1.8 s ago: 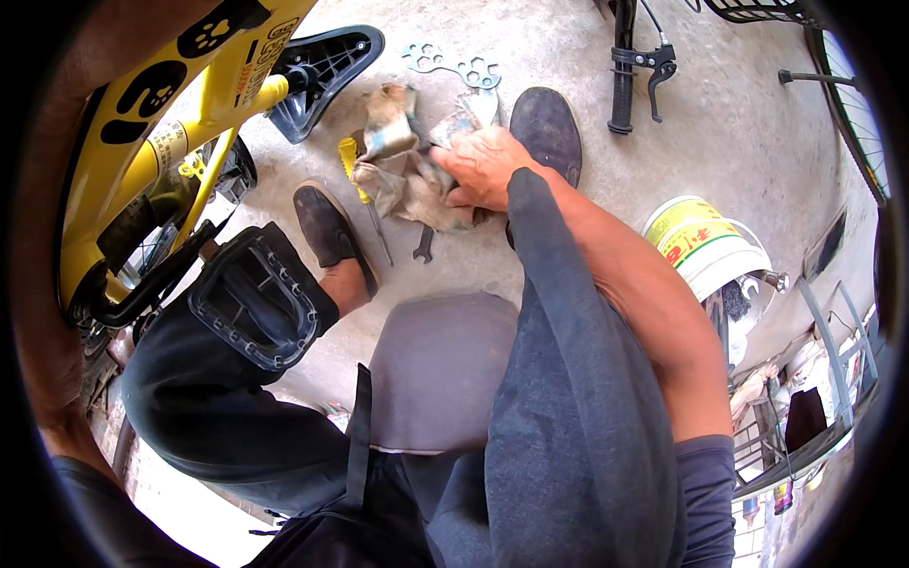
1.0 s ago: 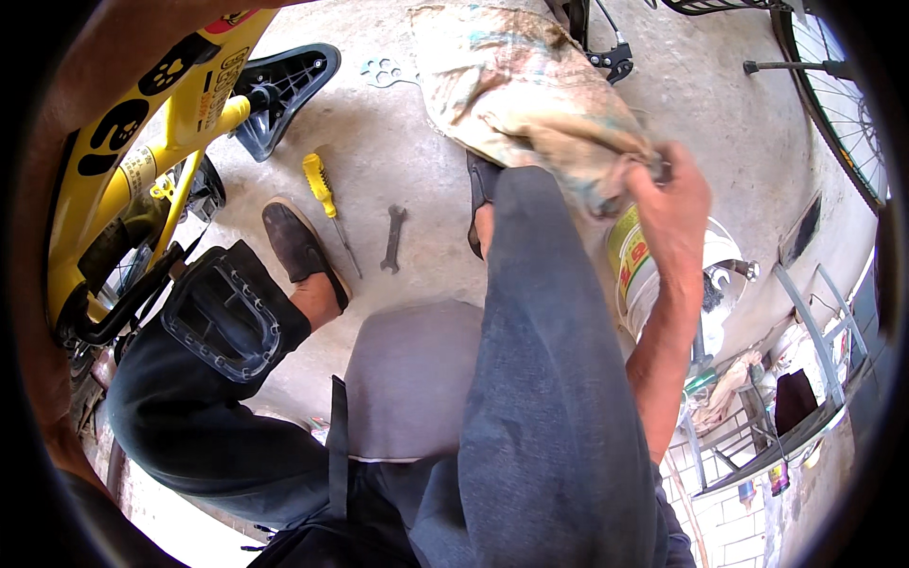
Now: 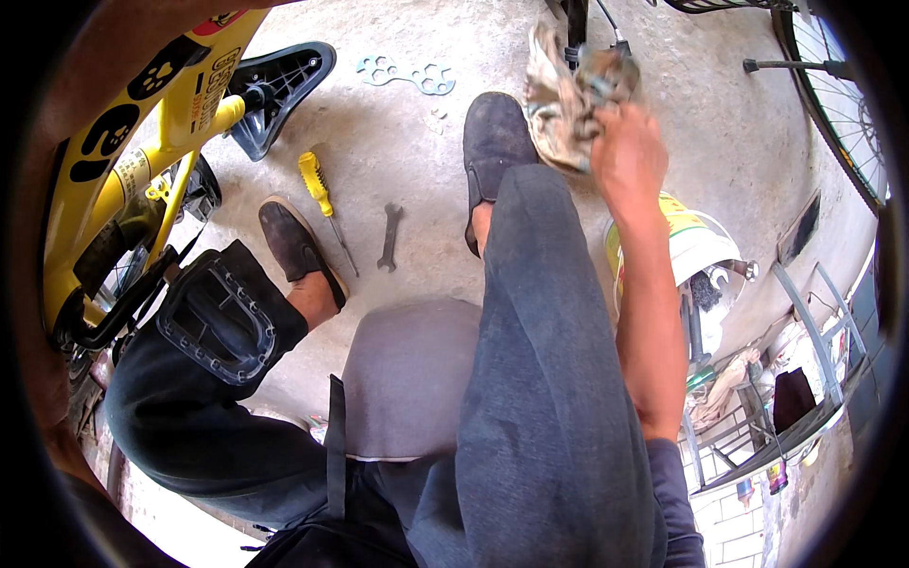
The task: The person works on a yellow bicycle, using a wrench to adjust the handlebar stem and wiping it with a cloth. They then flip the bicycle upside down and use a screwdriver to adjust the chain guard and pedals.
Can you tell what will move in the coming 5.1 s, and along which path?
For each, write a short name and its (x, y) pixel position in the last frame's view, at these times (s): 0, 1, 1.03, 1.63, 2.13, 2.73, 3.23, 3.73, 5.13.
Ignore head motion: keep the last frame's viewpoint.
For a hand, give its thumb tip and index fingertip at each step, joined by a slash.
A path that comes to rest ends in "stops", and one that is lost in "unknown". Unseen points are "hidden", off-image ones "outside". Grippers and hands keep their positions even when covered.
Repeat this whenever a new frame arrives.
stained beige cloth rag: (571, 97) (568, 104) (568, 108) (580, 87) (582, 110) (562, 88) (606, 114) (584, 113) (572, 96)
left hand: outside outside outside outside outside outside outside outside (322, 12)/(292, 3)
right hand: (604, 137)/(601, 119) (601, 98)/(602, 80) (601, 104)/(601, 87) (613, 66)/(623, 36) (618, 104)/(610, 81) (582, 82)/(574, 54) (653, 117)/(653, 87) (616, 114)/(617, 89) (597, 93)/(605, 65)

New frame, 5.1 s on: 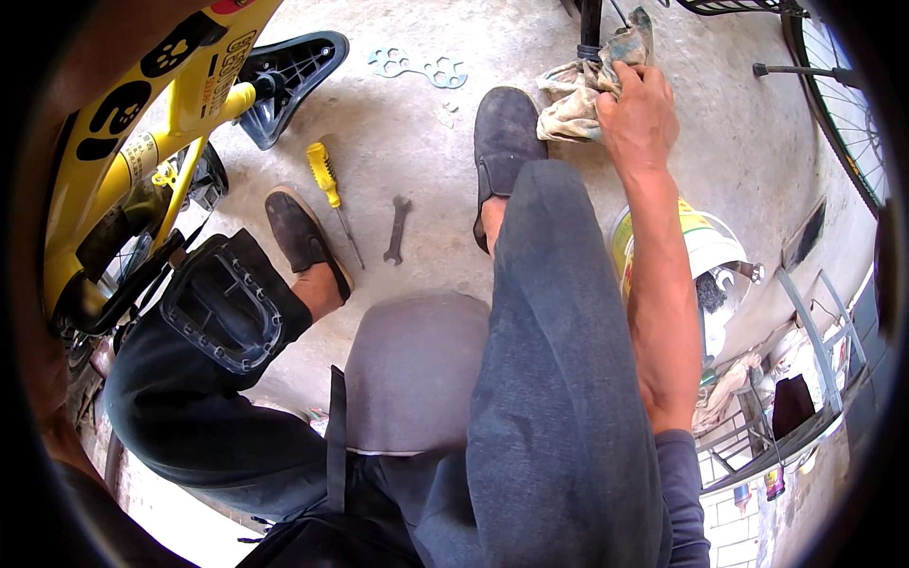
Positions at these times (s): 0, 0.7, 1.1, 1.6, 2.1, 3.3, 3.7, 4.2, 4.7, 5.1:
stained beige cloth rag: (582, 94) (568, 142) (591, 115) (573, 102) (560, 95) (597, 87) (552, 119) (547, 97) (557, 93) (577, 65)
left hand: outside (347, 6)/outside (355, 8)/outside (353, 14)/(323, 3) (353, 16)/(326, 4) (323, 24)/(305, 12) (319, 30)/(302, 18) (310, 31)/(295, 20) (310, 35)/(298, 23) (303, 18)/(292, 7)
right hand: (608, 91)/(616, 64) (593, 172)/(586, 160) (633, 116)/(645, 95) (613, 108)/(627, 76) (591, 108)/(592, 82) (642, 101)/(651, 71) (585, 145)/(588, 114) (587, 90)/(594, 64) (590, 105)/(596, 81) (616, 70)/(621, 49)

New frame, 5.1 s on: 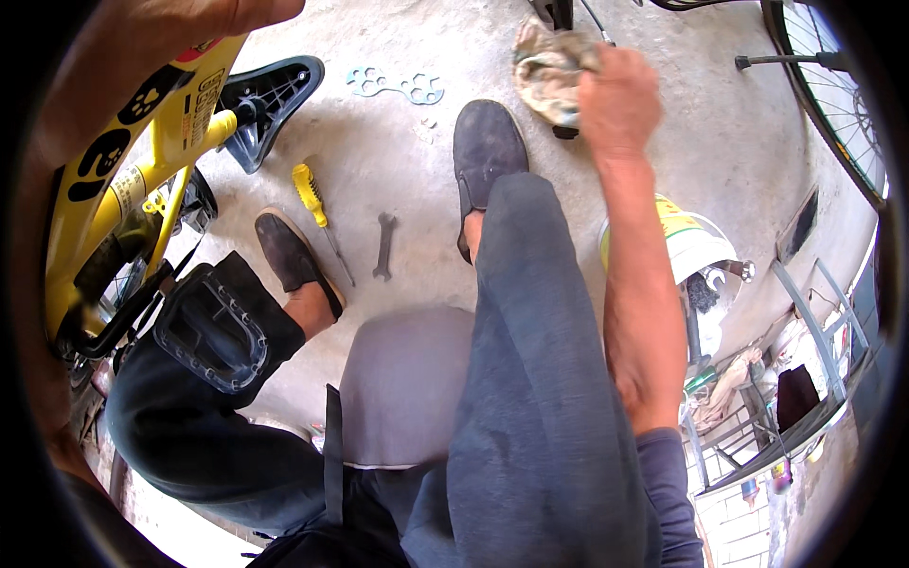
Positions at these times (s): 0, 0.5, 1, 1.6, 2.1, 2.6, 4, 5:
stained beige cloth rag: (551, 71) (548, 69) (552, 41) (517, 7) (530, 27) (359, 220) (403, 233) (403, 233)
flat silver multi-hole wrench: (395, 85) (395, 85) (395, 85) (395, 85) (395, 85) (395, 85) (502, 116) (511, 133)
left hand: (264, 55)/(258, 40) (272, 21)/outside (265, 42)/outside (244, 32)/outside (259, 38)/outside unknown
right hand: (590, 73)/(594, 52) (579, 61)/(577, 34) (589, 43)/(590, 7) (556, 38)/outside (584, 44)/(595, 12) (413, 210)/(401, 190) (508, 113)/(507, 109) (515, 148)/(525, 122)

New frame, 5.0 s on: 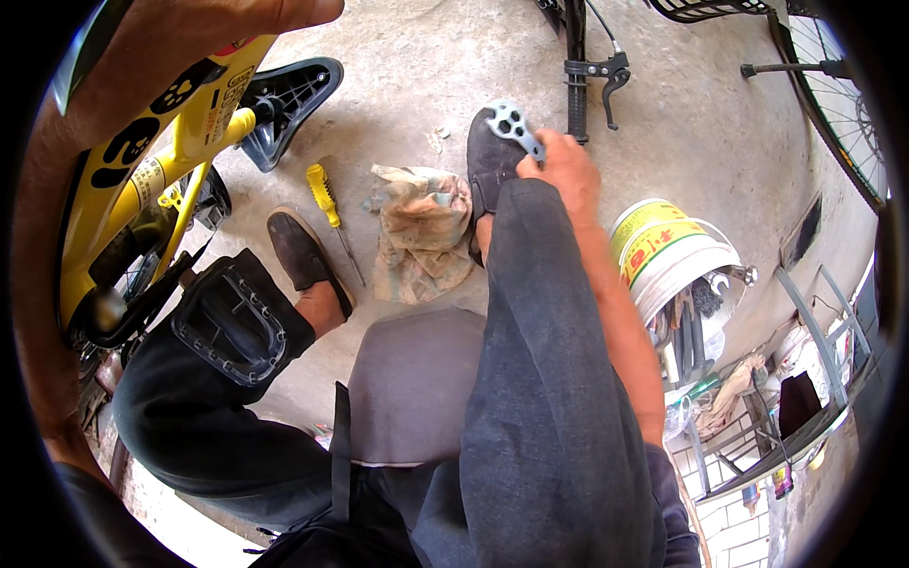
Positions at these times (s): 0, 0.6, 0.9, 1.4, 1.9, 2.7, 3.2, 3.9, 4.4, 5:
flat silver multi-hole wrench: (524, 138) (632, 92) (635, 88) (645, 94) (661, 83) (646, 70) (648, 65) (643, 55) (645, 76) (649, 77)
left hand: (306, 46)/outside (316, 53)/(294, 4) (319, 55)/(294, 6) (329, 52)/(302, 6) (328, 52)/(301, 8) (331, 50)/(303, 8) (332, 49)/(303, 10) (340, 45)/(309, 8) (348, 43)/(314, 6) (352, 39)/(317, 6)
right hand: (528, 153)/(538, 127) (648, 111)/(641, 83) (656, 102)/(643, 74) (659, 107)/(654, 96) (679, 85)/(676, 79) (661, 61)/(661, 59) (664, 55)/(661, 55) (651, 41)/(654, 41) (656, 67)/(662, 74) (666, 69)/(668, 76)

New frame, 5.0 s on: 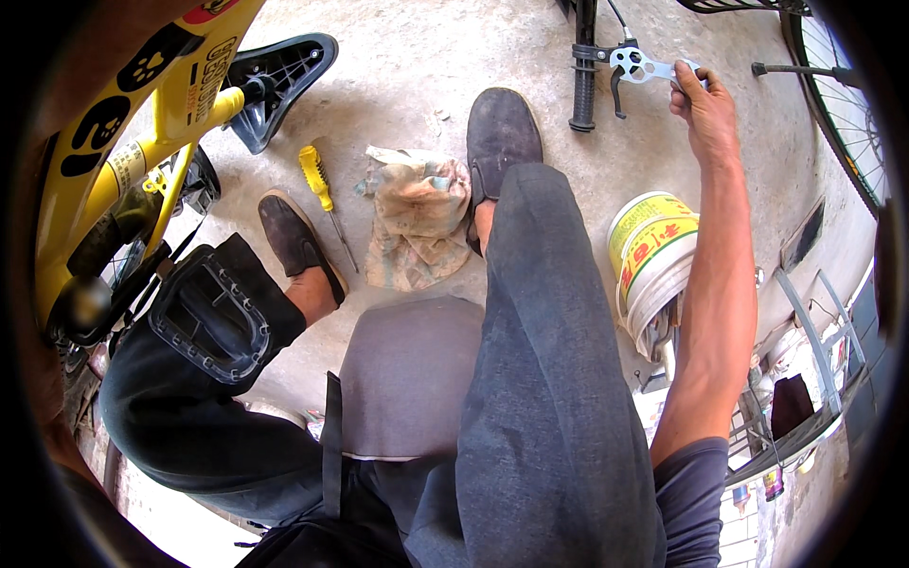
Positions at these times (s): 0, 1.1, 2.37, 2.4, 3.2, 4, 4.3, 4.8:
flat silver multi-hole wrench: (660, 70) (652, 64) (656, 73) (656, 71) (658, 64) (657, 68) (658, 63) (654, 90)
left hand: (353, 7)/outside (365, 3)/outside outside outside outside outside outside outside
right hand: (678, 63)/(680, 71) (670, 54)/(671, 57) (671, 63)/(676, 68) (672, 62)/(676, 66) (682, 55)/(681, 56) (671, 60)/(677, 69) (676, 52)/(679, 56) (678, 84)/(678, 76)

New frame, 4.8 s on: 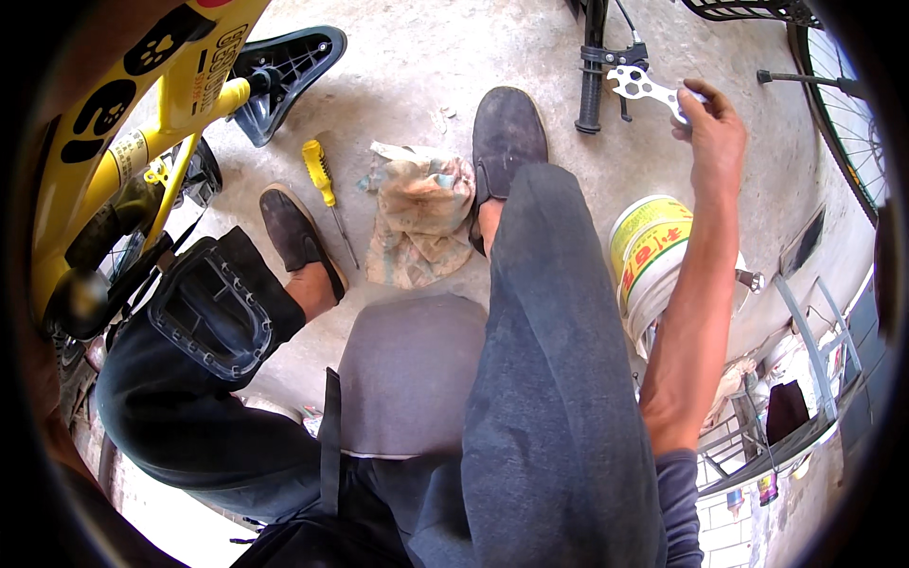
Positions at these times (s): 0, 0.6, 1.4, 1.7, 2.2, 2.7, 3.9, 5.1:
flat silver multi-hole wrench: (659, 92) (640, 112) (636, 96) (636, 96) (630, 99) (632, 94) (629, 96) (460, 103)
right hand: (682, 87)/(683, 79) (644, 133)/(660, 115) (651, 104)/(627, 112) (647, 103)/(627, 115) (636, 106)/(618, 123) (642, 100)/(629, 120) (632, 103)/(615, 126) (476, 131)/(486, 125)

